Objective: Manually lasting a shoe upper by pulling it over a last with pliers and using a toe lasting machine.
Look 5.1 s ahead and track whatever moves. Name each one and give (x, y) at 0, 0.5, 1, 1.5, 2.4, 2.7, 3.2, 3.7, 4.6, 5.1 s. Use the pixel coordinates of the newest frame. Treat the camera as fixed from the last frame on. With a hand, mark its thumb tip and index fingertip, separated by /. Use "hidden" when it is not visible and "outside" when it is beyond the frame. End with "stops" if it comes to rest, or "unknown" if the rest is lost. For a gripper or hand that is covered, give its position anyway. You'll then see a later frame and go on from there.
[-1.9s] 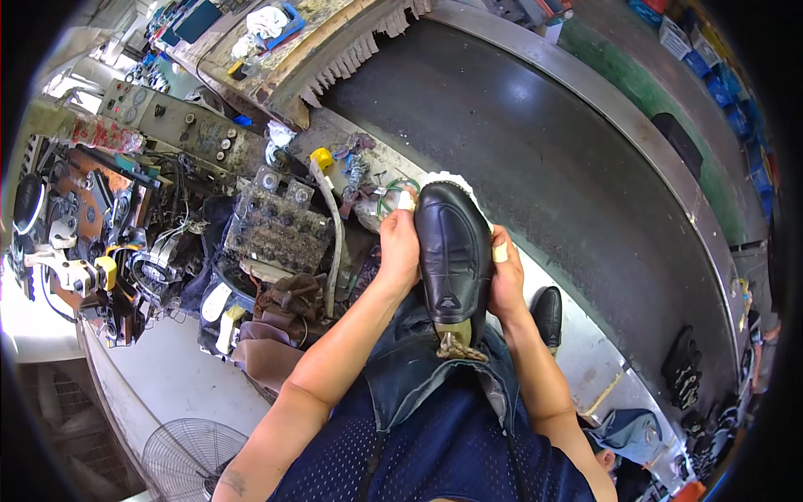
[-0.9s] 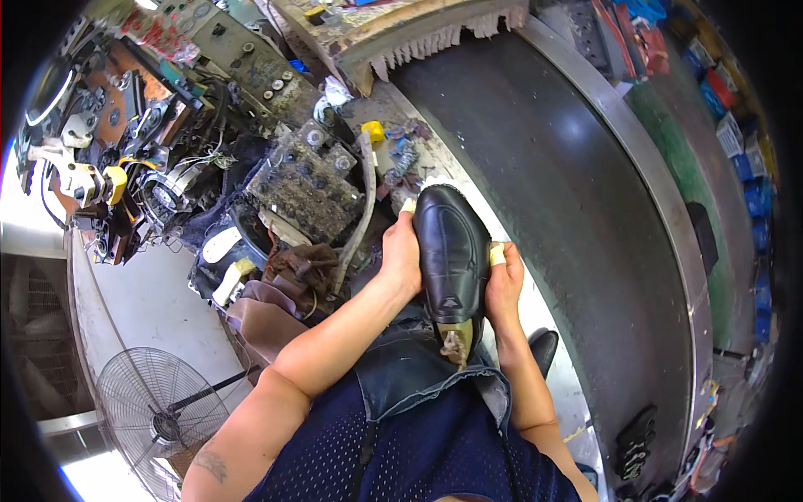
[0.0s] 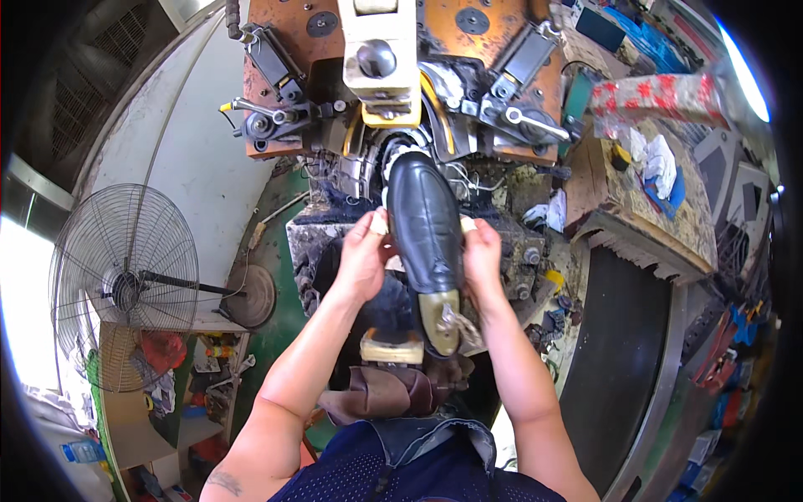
black leather shoe on a last: (425, 245) (396, 217) (405, 220) (399, 224) (397, 221) (399, 220) (397, 246) (397, 246) (404, 238) (402, 233)
left hand: (381, 212)/(394, 217) (358, 184)/(357, 193) (366, 195)/(367, 206) (361, 207)/(370, 214) (364, 213)/(376, 216) (367, 212)/(374, 220) (290, 278)/(302, 285) (313, 316)/(320, 325) (320, 314)/(327, 323) (288, 293)/(296, 295)
right hand: (466, 222)/(457, 228) (440, 207)/(431, 214) (450, 205)/(441, 212) (440, 212)/(432, 213) (436, 215)/(429, 219) (437, 214)/(431, 217) (485, 264)/(481, 266) (472, 271)/(466, 276) (379, 281)/(429, 241) (373, 270)/(439, 230)

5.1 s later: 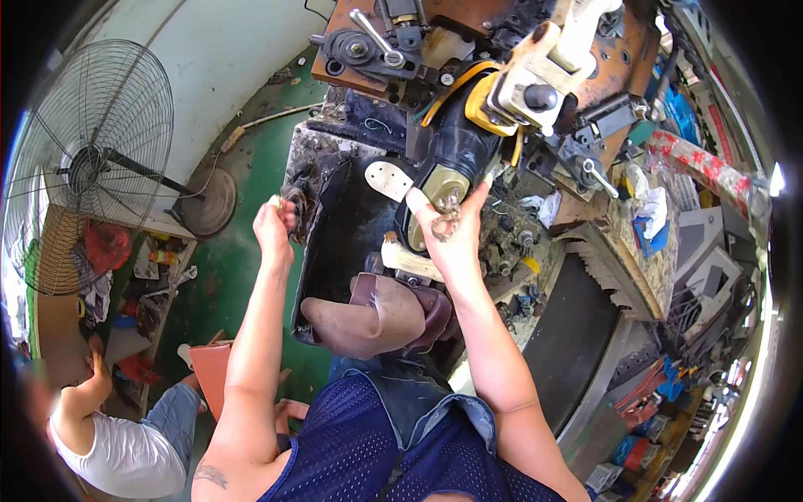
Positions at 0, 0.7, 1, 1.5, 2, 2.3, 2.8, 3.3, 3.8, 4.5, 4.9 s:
black leather shoe on a last: (454, 169) (471, 234) (546, 330) (531, 436) (473, 497) outside outside stops
black leather shoe on a last: hidden hidden hidden (408, 478) (408, 478) (408, 478) (408, 480) (504, 464) (528, 398) (529, 432) (527, 445)
left hand: (277, 201)/(286, 205) (390, 177)/(404, 173) (564, 265)/(574, 268) (580, 402)/(568, 417) (516, 485)/(489, 492) (456, 447)/(451, 442) (422, 474)/(425, 469) (543, 440)/(521, 452) (565, 344)/(550, 377) (603, 377)/(584, 409) (567, 437)/(565, 432)
right hand: (411, 197)/(482, 181) (501, 258)/(454, 225) (540, 347)/(498, 341) (486, 449)/(502, 438) (440, 481)/(443, 497) (389, 501)/outside (382, 482)/(389, 485) (473, 461)/(480, 461) (486, 407)/(504, 404) (487, 443)/(471, 422) (466, 458)/(467, 438)

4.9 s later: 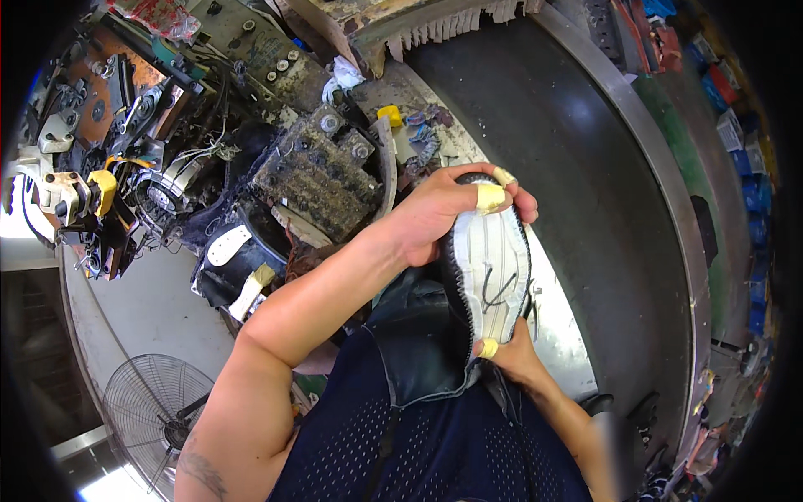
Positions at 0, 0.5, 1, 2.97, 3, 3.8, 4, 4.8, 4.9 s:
black leather shoe on a last: (487, 266) (480, 268) (466, 255) (452, 249) (455, 245) (575, 301) (568, 330) (569, 402) (570, 414)
left hand: (509, 197)/(512, 190) (496, 203)/(489, 193) (457, 171)/(456, 173) (469, 201)/(466, 187) (471, 189)/(469, 186) (573, 246)/(575, 288) (579, 281)/(573, 323) (591, 355)/(568, 378) (579, 348)/(557, 365)
right hand: (467, 342)/(479, 308) (466, 340)/(460, 294) (474, 327)/(446, 278) (449, 332)/(466, 274) (449, 331)/(467, 273) (516, 324)/(549, 317) (507, 343)/(540, 342) (531, 394)/(546, 402) (536, 404)/(546, 412)

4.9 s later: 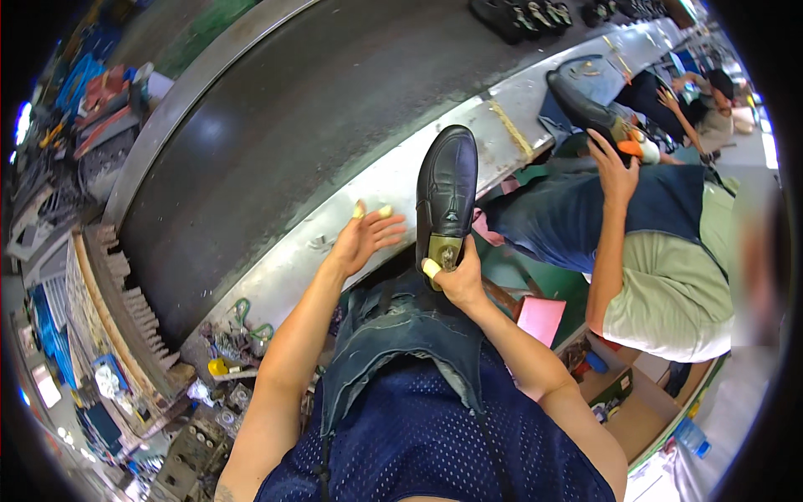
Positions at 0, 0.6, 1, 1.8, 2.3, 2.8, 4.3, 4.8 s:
black leather shoe on a last: (447, 201) (503, 193) (489, 184) (335, 224) (365, 257) (424, 287) (403, 321) (397, 323)
metal lasting pliers: (332, 242) (332, 242) (332, 242) (332, 242) (332, 242) (332, 242) (332, 235) (396, 300)
wooden stool with reddish seat: (538, 318) (538, 318) (538, 318) (538, 318) (538, 318) (549, 335) hidden hidden
left hand: (358, 201)/(394, 212) (333, 258)/(347, 264) (343, 240)/(358, 244) (250, 214)/(287, 172) (319, 225)/(335, 212) (432, 296)/(441, 282) (368, 324)/(368, 309) (364, 326)/(367, 315)
right hand: (425, 262)/(446, 234) (484, 232)/(507, 207) (475, 236)/(491, 210) (389, 283)/(388, 233) (398, 305)/(416, 267) (538, 339)/(540, 335) (340, 234)/(329, 212) (382, 278)/(385, 283)

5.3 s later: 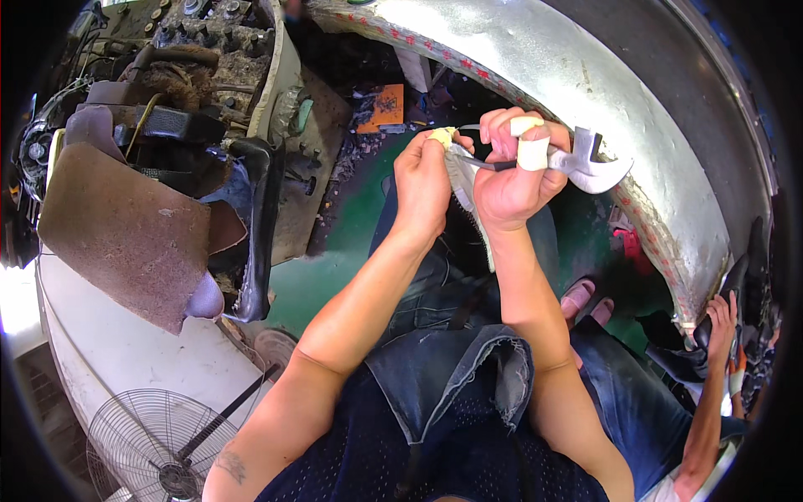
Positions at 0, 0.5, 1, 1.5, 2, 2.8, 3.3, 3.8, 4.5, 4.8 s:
black leather shoe on a last: (464, 195) (459, 201) (451, 189) (476, 215) (459, 202) (460, 203) (475, 225) (478, 231) (473, 226) (480, 232)
metal lasting pliers: (552, 156) (622, 60) (546, 149) (435, 95) (493, 257) (489, 236) (484, 278) (498, 271) (497, 270) (484, 273)
left hand: (438, 138)/(461, 138) (421, 147)/(449, 144) (422, 148)/(446, 144) (427, 140)/(440, 141) (418, 157)/(446, 150) (418, 167)/(443, 159) (419, 174)/(448, 168) (418, 186)/(444, 176) stops
right hand: (537, 128)/(527, 136) (599, 38)/(581, 49) (518, 117)/(513, 137) (419, 100)/(426, 94) (487, 251)/(466, 254) (462, 235)/(459, 249) (479, 249)/(451, 256) (477, 270)/(461, 278) (476, 252)/(460, 267) (468, 258)/(449, 266)

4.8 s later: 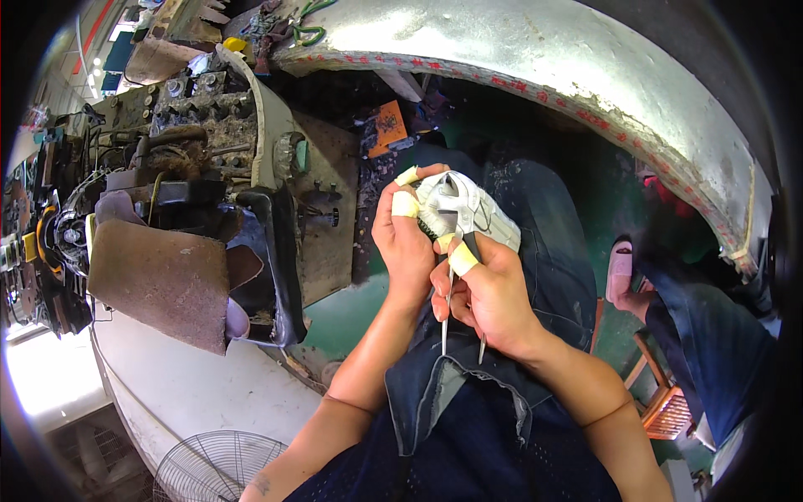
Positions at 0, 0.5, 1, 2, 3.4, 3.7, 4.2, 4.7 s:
black leather shoe on a last: (469, 213) (451, 213) (453, 204) (476, 218) (531, 172) (491, 166) (485, 169) (485, 168)
metal lasting pliers: (462, 248) (465, 229) (451, 220) (513, 236) (541, 202) (504, 189) (492, 191) (494, 192)
left hand: (400, 188)/(419, 170) (386, 187)/(417, 173) (388, 178)/(419, 164) (445, 167)/(476, 181) (564, 110)/(570, 141) (506, 108)/(524, 127) (498, 117)/(508, 116) (501, 119)/(501, 113)
right hand: (452, 240)/(440, 253) (495, 253)/(486, 216) (452, 247)/(450, 237) (503, 275)/(498, 253) (526, 214)/(544, 200) (481, 205)/(489, 205) (483, 213)/(501, 198) (468, 202)/(473, 198)

